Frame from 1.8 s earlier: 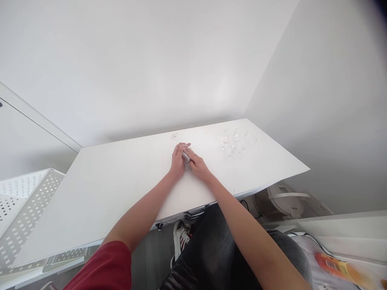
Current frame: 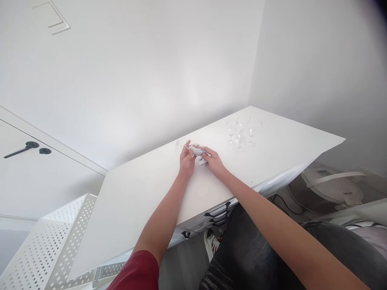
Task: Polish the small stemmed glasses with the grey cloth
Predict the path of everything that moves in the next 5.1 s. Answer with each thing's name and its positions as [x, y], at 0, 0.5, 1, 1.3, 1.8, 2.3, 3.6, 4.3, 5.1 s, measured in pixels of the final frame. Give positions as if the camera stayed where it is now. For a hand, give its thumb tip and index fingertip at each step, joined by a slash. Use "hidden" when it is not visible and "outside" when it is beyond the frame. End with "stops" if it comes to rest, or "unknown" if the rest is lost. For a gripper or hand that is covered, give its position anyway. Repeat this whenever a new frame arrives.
grey cloth: [198, 153] [208, 156] [208, 165] [220, 160] [205, 148] [204, 149] [204, 150] [201, 154] [196, 151]
small clear stemmed glass: [190, 148] [198, 153] [202, 159] [205, 156] [202, 152] [200, 153] [200, 151] [201, 153] [200, 149]
left hand: [193, 148]/[192, 141] [199, 157]/[201, 148] [198, 151]/[202, 150] [201, 155]/[204, 155] [201, 157]/[204, 162] [196, 162]/[195, 162] [198, 157]/[199, 163] [199, 164]/[195, 167] [202, 159]/[200, 156]
right hand: [201, 152]/[198, 150] [208, 161]/[205, 153] [220, 175]/[209, 161] [223, 164]/[220, 156] [209, 146]/[203, 144] [204, 143]/[206, 147] [206, 146]/[200, 141] [198, 147]/[199, 148] [197, 154]/[195, 152]

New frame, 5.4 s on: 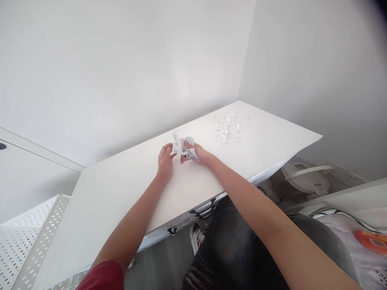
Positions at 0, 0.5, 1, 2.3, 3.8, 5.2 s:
grey cloth: [184, 148] [178, 162] [180, 163] [182, 159] [182, 159] [184, 151]
small clear stemmed glass: [184, 143] [176, 153] [171, 153] [171, 152] [171, 151] [174, 150]
left hand: [171, 149]/[174, 146] [169, 153]/[178, 148] [167, 148]/[174, 146] [161, 146]/[172, 145] [169, 148]/[170, 141] [172, 151]/[177, 142]
right hand: [183, 142]/[181, 150] [180, 164]/[177, 160] [179, 153]/[180, 157] [176, 160]/[181, 158] [176, 158]/[180, 157] [180, 145]/[176, 152]

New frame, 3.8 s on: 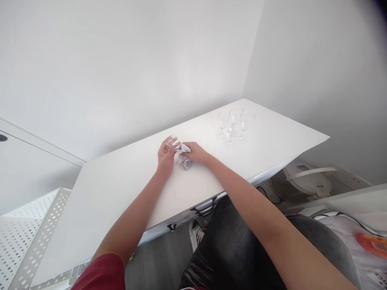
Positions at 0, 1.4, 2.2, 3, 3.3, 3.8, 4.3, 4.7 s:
grey cloth: [184, 155] [187, 148] [185, 152] [190, 140] [199, 137] [191, 140] stops
left hand: [172, 144]/[172, 137] [175, 147]/[180, 139] [168, 143]/[175, 136] [181, 151]/[169, 140] [186, 154]/[170, 143] [183, 150]/[171, 143] stops
right hand: [178, 155]/[182, 154] [183, 142]/[178, 148] [179, 153]/[178, 156] [186, 140]/[187, 137] [201, 128]/[199, 132] [195, 129]/[192, 133] [192, 134]/[192, 135] [191, 136]/[190, 137]

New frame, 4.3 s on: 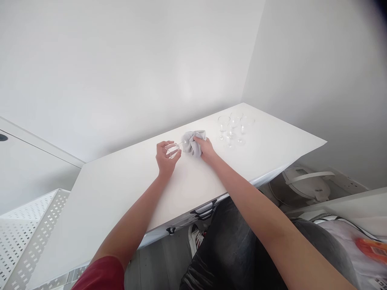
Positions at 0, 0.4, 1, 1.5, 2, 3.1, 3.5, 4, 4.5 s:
grey cloth: [193, 143] [192, 144] [191, 147] [190, 147] [196, 143] [182, 167] [200, 159] [209, 156] [209, 156]
small clear stemmed glass: [175, 150] [176, 150] [175, 150] [174, 151] [171, 148] [173, 148] [202, 136] [214, 134] [215, 133]
left hand: [181, 151]/[170, 145] [182, 152]/[171, 145] [182, 152]/[171, 145] [183, 153]/[172, 146] [176, 148]/[165, 143] [181, 149]/[171, 139] [179, 149]/[183, 156] [185, 152]/[180, 164] [186, 153]/[181, 164]
right hand: [193, 137]/[192, 138] [191, 139]/[191, 139] [187, 145]/[189, 142] [187, 144]/[187, 142] [191, 139]/[192, 140] [185, 168]/[182, 165] [202, 161]/[202, 154] [211, 158]/[213, 153] [212, 158]/[213, 153]

